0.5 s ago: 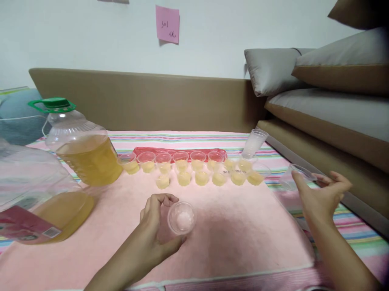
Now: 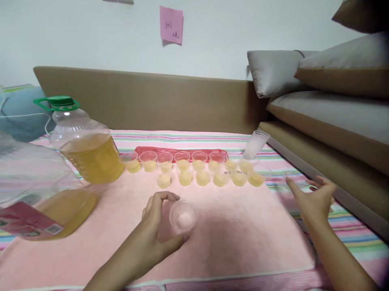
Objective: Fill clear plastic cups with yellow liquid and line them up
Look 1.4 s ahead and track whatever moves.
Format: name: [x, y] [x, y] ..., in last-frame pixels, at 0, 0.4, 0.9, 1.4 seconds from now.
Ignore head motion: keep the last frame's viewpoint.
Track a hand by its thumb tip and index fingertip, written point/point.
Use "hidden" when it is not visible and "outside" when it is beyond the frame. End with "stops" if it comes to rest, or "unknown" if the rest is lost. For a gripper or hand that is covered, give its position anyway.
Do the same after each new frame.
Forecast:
left hand: [184, 229]/[173, 203] [181, 217]/[171, 197] [155, 198]/[159, 198] [163, 203]/[162, 208]

